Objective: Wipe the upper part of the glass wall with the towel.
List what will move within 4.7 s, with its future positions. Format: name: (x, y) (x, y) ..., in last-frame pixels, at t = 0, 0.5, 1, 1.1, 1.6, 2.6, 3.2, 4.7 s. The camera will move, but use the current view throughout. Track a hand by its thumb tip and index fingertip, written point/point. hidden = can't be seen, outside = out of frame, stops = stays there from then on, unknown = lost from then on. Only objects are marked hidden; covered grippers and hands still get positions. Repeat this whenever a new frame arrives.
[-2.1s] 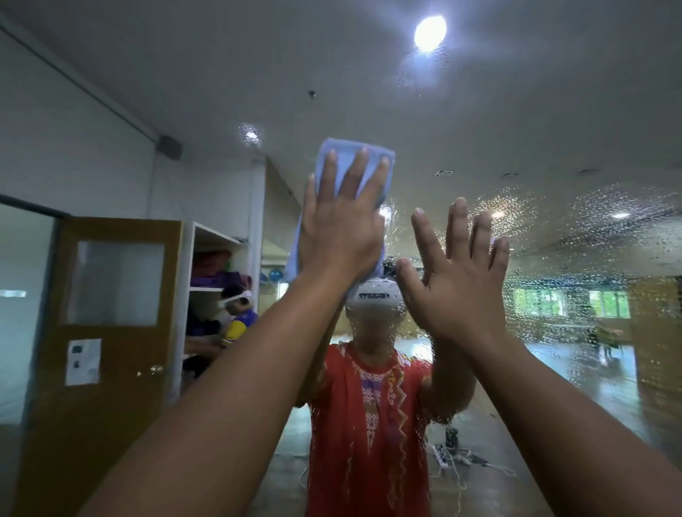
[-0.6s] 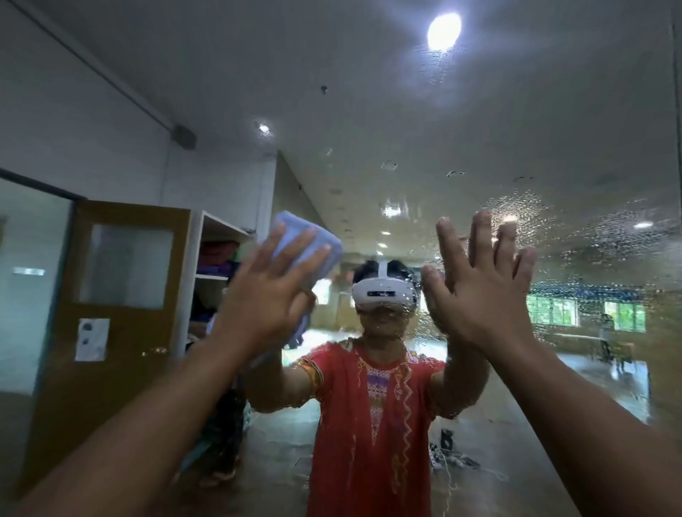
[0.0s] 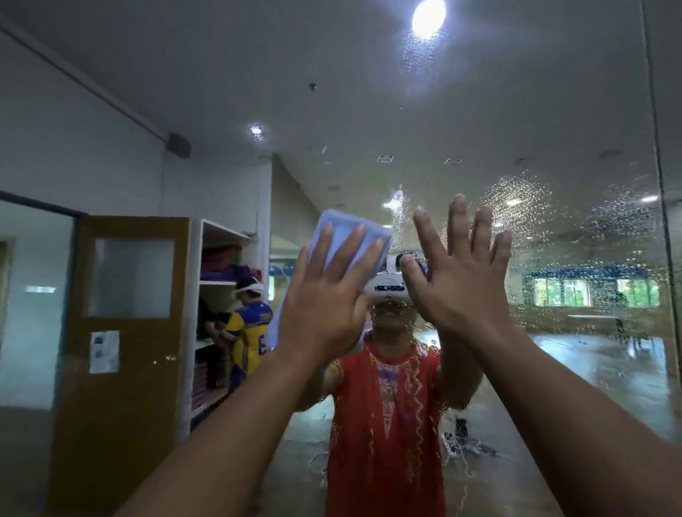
light blue towel: (332, 272) (285, 170) (315, 165) (320, 165) (381, 218) (360, 307) (405, 165) (403, 253)
left hand: (352, 293)/(368, 241) (305, 162)/(311, 119) (338, 156)/(350, 108) (340, 157)/(355, 109) (403, 255)/(439, 214) (382, 325)/(405, 285) (435, 162)/(452, 113) (426, 254)/(433, 205)
right hand: (408, 254)/(423, 206) (406, 255)/(422, 206) (451, 249)/(468, 197) (468, 248)/(483, 197) (469, 250)/(485, 200) (480, 245)/(486, 198) (550, 264)/(555, 208) (603, 278)/(605, 220)

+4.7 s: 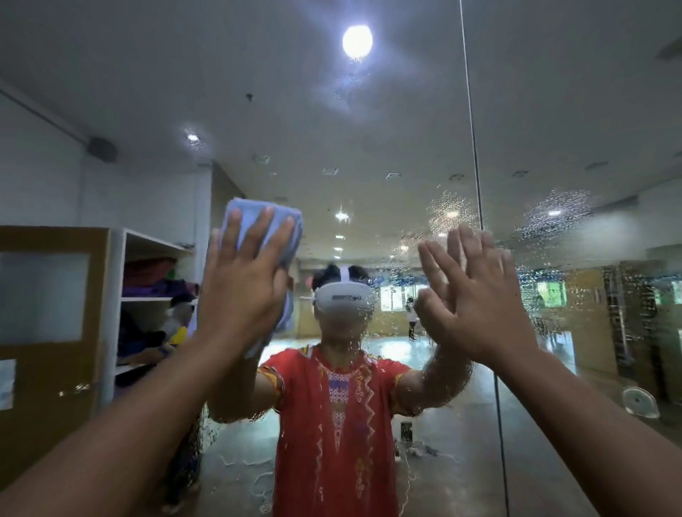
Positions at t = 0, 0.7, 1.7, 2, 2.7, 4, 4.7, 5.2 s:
light blue towel: (254, 269) (359, 289) (335, 317) (349, 206) (368, 308) (410, 276) (414, 453) (438, 350)
left hand: (276, 269)/(285, 221) (376, 320)/(410, 282) (357, 324)/(381, 280) (368, 207)/(383, 160) (392, 316)/(419, 280) (426, 289)/(465, 258) (446, 474)/(481, 464) (465, 368)/(494, 349)
right hand: (427, 288)/(431, 236) (447, 293)/(453, 245) (455, 292)/(461, 241) (488, 289)/(495, 238) (508, 297)/(508, 252) (514, 360)/(511, 308) (513, 389)/(508, 339) (512, 388)/(511, 338)

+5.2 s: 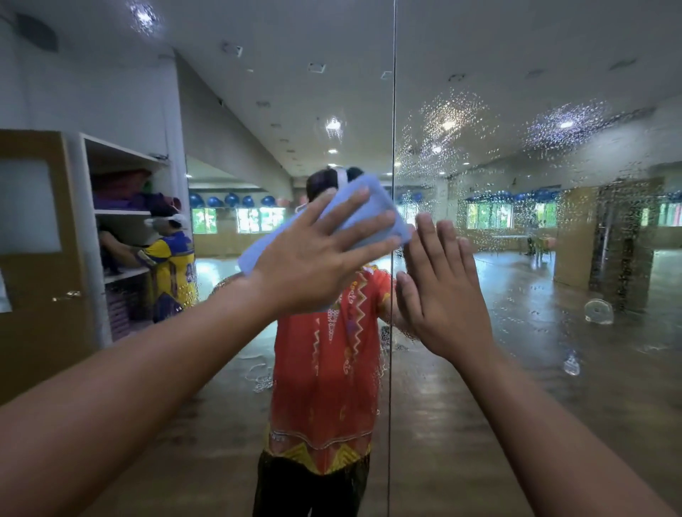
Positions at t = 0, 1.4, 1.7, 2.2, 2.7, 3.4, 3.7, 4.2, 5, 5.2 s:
light blue towel: (332, 235) (298, 318) (248, 296) (219, 355) (200, 384) (131, 347) (134, 413) (102, 358) (44, 331) (47, 435)
left hand: (357, 251)/(391, 234) (310, 329)/(352, 307) (271, 308)/(286, 263) (244, 350)/(251, 302) (219, 389)/(221, 338) (153, 354)/(152, 306) (156, 413)/(159, 362) (128, 363)/(121, 312) (74, 331)/(62, 277) (79, 438)/(70, 387)
right hand: (408, 272)/(416, 225) (408, 302)/(409, 249) (360, 322)/(363, 272) (324, 327)/(339, 277) (325, 328)/(338, 278) (229, 345)/(235, 294) (227, 347)/(228, 298) (226, 347)/(223, 298) (167, 337)/(173, 284) (165, 336)/(169, 287)

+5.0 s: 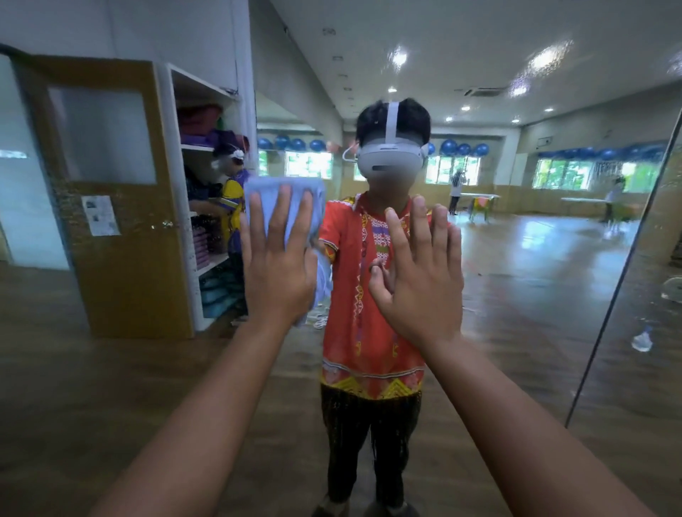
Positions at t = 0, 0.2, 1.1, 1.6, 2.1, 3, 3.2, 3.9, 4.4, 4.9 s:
light blue towel: (286, 243) (281, 333) (263, 342) (222, 223) (216, 316) (191, 302) (162, 230) (116, 242) (126, 337) (72, 195)
left hand: (304, 246)/(303, 194) (297, 339)/(299, 295) (279, 342)/(285, 303) (243, 224)/(239, 171) (235, 309)/(234, 265) (210, 297)/(203, 254) (180, 225)/(169, 176) (139, 232)/(127, 184) (150, 343)/(141, 306) (95, 198)/(76, 146)
right hand: (383, 261)/(398, 209) (379, 260)/(392, 212) (370, 256)/(393, 206) (307, 265)/(315, 219) (308, 265)/(315, 219) (305, 264)/(314, 219) (271, 263)/(281, 222) (215, 269)/(216, 225) (216, 268)/(218, 227) (209, 270)/(210, 226)

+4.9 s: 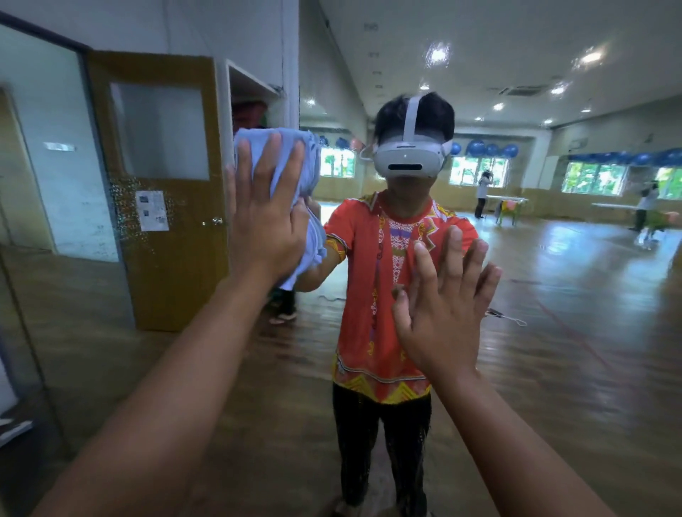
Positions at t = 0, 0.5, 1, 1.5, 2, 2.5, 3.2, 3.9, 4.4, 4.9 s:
light blue towel: (278, 203) (254, 360) (243, 231) (235, 267) (216, 323) (169, 197) (149, 254) (141, 333) (104, 204) (100, 271)
left hand: (296, 206)/(293, 150) (274, 356)/(271, 320) (262, 242)/(255, 193) (248, 260)/(238, 214) (231, 322)/(223, 287) (189, 192)/(179, 142) (173, 240)/(161, 195) (166, 331)/(156, 294) (122, 210)/(105, 166) (125, 265)/(109, 222)
right hand: (404, 288)/(419, 241) (352, 295)/(355, 246) (352, 295)/(355, 245) (352, 297)/(357, 244) (339, 303)/(340, 254) (262, 278)/(259, 232) (259, 279)/(256, 233) (210, 277)/(211, 233) (210, 272)/(203, 229) (207, 274)/(204, 228)

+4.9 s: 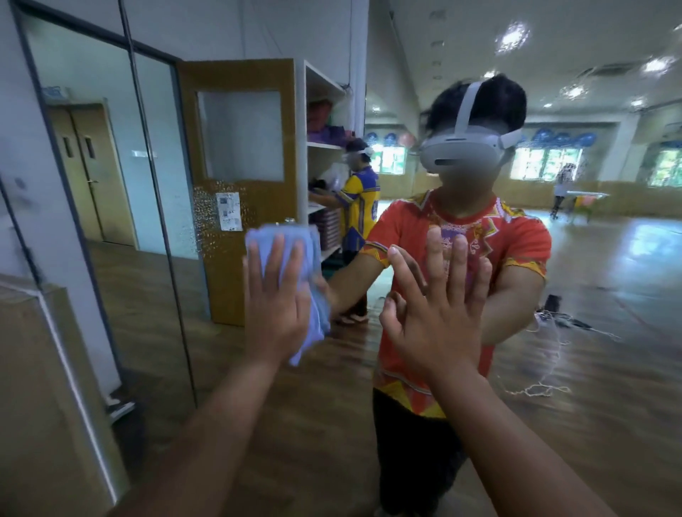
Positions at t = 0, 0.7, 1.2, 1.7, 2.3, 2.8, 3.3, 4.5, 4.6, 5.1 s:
light blue towel: (286, 288) (276, 332) (213, 181) (218, 321) (196, 294) (162, 165) (185, 340) (233, 329) (239, 299) (242, 324)
left hand: (304, 281)/(299, 236) (285, 323)/(279, 282) (232, 177)/(222, 124) (242, 316)/(239, 278) (215, 298)/(205, 260) (179, 158)/(160, 106) (202, 333)/(186, 300) (229, 312)/(204, 294) (241, 288)/(216, 264) (255, 327)/(237, 301)
right hand: (396, 294)/(402, 243) (398, 298)/(404, 245) (302, 268)/(309, 220) (297, 269)/(300, 221) (293, 276)/(299, 225) (294, 279)/(298, 226) (294, 277)/(296, 227) (358, 371)/(358, 319) stops

